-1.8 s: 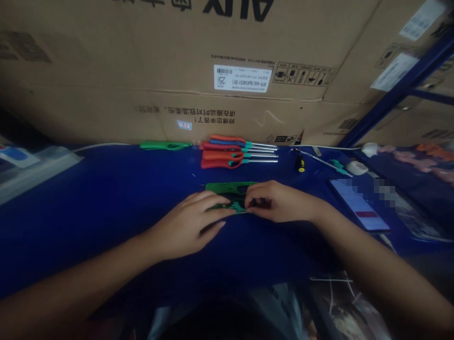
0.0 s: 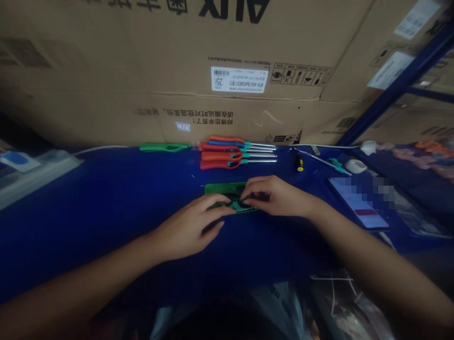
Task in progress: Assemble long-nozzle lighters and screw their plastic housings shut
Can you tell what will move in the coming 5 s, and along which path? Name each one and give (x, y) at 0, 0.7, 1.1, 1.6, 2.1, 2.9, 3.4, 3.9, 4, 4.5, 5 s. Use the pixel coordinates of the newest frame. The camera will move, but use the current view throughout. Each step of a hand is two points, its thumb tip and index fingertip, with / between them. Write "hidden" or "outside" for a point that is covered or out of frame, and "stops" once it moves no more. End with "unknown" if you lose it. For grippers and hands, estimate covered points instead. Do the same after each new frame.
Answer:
green long-nozzle lighter body: (236, 208) (231, 210) (231, 210) (228, 212) (227, 213) (228, 207) (228, 203) (232, 199) (232, 202) (228, 205) (228, 202)
green lighter housing cover: (228, 188) (231, 185) (230, 199) (228, 207) (227, 208) (228, 202) (228, 200) (230, 194) (230, 199) (225, 203) (226, 200)
left hand: (221, 222)/(238, 213) (215, 203)/(225, 185) (217, 209)/(224, 195) (218, 218)/(225, 208) (217, 216)/(223, 207) (215, 213)/(222, 201) (215, 208)/(220, 202) (217, 210)/(223, 186) (218, 211)/(221, 191) (219, 214)/(221, 205) (215, 210)/(221, 199)
right hand: (247, 202)/(241, 203) (248, 180)/(250, 183) (246, 206)/(237, 193) (245, 218)/(238, 202) (243, 214)/(237, 203) (243, 210)/(237, 202) (244, 208)/(243, 202) (249, 191)/(257, 198) (247, 191)/(256, 203) (239, 208)/(228, 201) (241, 205)/(241, 200)

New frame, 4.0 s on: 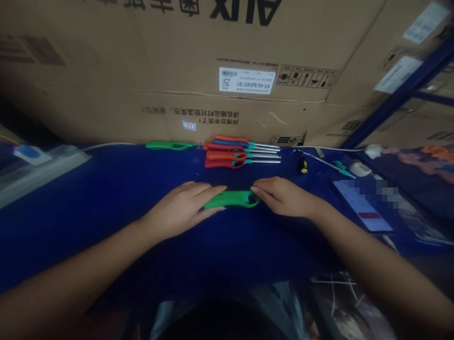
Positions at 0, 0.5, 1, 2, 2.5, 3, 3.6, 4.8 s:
green long-nozzle lighter body: (236, 200) (232, 203) (232, 200) (226, 196) (229, 200) (239, 203) (243, 207) (253, 209)
green lighter housing cover: (234, 197) (230, 201) (230, 199) (223, 195) (226, 200) (236, 201) (240, 204) (251, 207)
black and yellow screwdriver: (303, 165) (303, 165) (303, 165) (303, 165) (303, 165) (303, 165) (307, 156) (266, 160)
left hand: (222, 209)/(226, 190) (223, 211)/(225, 204) (219, 207)/(225, 197) (218, 204)/(208, 215) (219, 208)/(222, 207) (219, 209)/(225, 192) (218, 217)/(230, 202) (233, 220)/(241, 204)
right hand: (252, 190)/(260, 202) (244, 207)/(233, 199) (245, 203)/(245, 199) (252, 195)/(244, 192) (249, 199)/(244, 200) (263, 199)/(266, 194) (304, 157)/(303, 154) (273, 136)/(264, 159)

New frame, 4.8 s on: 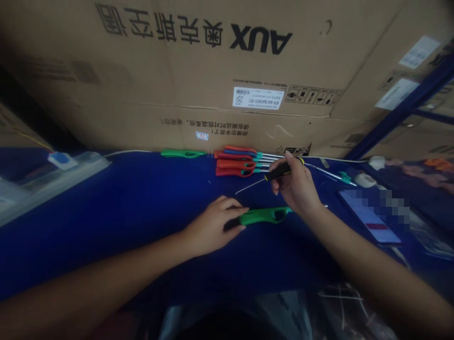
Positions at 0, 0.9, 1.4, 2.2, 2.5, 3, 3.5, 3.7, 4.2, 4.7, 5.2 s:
black and yellow screwdriver: (279, 171) (281, 182) (289, 177) (277, 184) (277, 187) (271, 184) (274, 183) (266, 185) (273, 186) (260, 182) (271, 186)
left hand: (245, 227)/(253, 211) (242, 219)/(244, 219) (245, 221)/(245, 222) (244, 225)/(250, 209) (244, 225)/(249, 209) (248, 224)/(255, 212) stops
right hand: (286, 149)/(276, 170) (282, 157)/(274, 182) (270, 194)/(282, 159) (261, 199)/(264, 167) (255, 201)/(257, 168) (261, 184)/(242, 170) (258, 188)/(250, 165) (257, 194)/(245, 170) (259, 193)/(253, 170) (262, 186)/(247, 170) (262, 190)/(254, 170)

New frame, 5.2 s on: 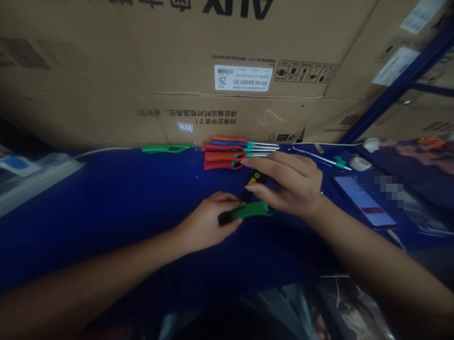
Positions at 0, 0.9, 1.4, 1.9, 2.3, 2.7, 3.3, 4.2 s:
black and yellow screwdriver: (253, 182) (249, 181) (243, 185) (242, 181) (241, 184) (244, 182) (241, 189) (296, 131)
left hand: (241, 219)/(249, 206) (241, 219)/(245, 210) (240, 218)/(245, 208) (240, 219)/(247, 208) (241, 219)/(245, 210) (241, 219)/(246, 208) (241, 219)/(244, 211) (226, 217)/(235, 208)
right hand: (249, 184)/(237, 162) (243, 191)/(235, 171) (245, 186)/(228, 166) (245, 184)/(228, 164) (248, 187)/(227, 168) (245, 185)/(230, 168) (248, 193)/(224, 179) (282, 134)/(287, 122)

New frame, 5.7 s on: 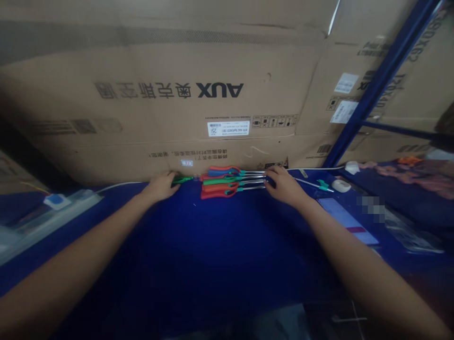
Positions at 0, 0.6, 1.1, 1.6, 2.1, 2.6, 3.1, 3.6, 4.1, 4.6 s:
black and yellow screwdriver: (270, 180) (271, 185) (273, 190) stops
green lighter housing half: (181, 178) (197, 188) (233, 225) (228, 221) (227, 218) (217, 215) stops
green lighter housing half: (181, 181) (197, 191) (233, 231) (232, 204) (232, 237) (217, 232) stops
metal nozzle tube with wires: (308, 182) (308, 182) (308, 182) (308, 182) (308, 182) (302, 181) (298, 179) (255, 183) (237, 211) (233, 222)
left hand: (179, 185)/(180, 177) (202, 197)/(199, 191) (235, 240)/(237, 219) (221, 228)/(221, 214) (222, 226)/(225, 214) (216, 232)/(226, 228) (202, 231)/(212, 231) (203, 224)/(209, 209) (216, 232)/(222, 218) (214, 227)/(221, 222)
right hand: (266, 182)/(261, 176) (252, 192)/(244, 183) (251, 234)/(249, 231) (251, 204)/(254, 209) (249, 230)/(263, 228) (299, 185)/(298, 179) (302, 185)/(299, 179) (256, 189)/(258, 186) (241, 217)/(243, 214) (243, 225)/(240, 225)

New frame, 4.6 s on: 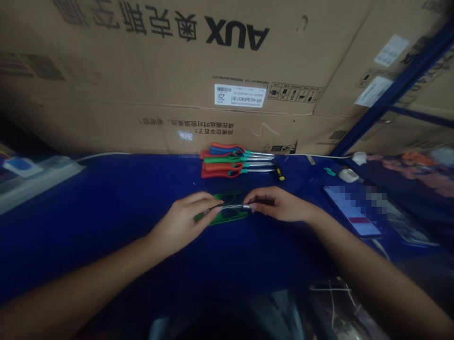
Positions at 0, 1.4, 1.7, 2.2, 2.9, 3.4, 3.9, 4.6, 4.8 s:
left hand: (218, 209)/(225, 204) (217, 207)/(219, 201) (217, 206)/(222, 203) (217, 215)/(224, 214) (219, 214)/(225, 212) (219, 213)/(226, 212) (219, 214)/(227, 211) (218, 215)/(224, 213) (217, 217)/(223, 213)

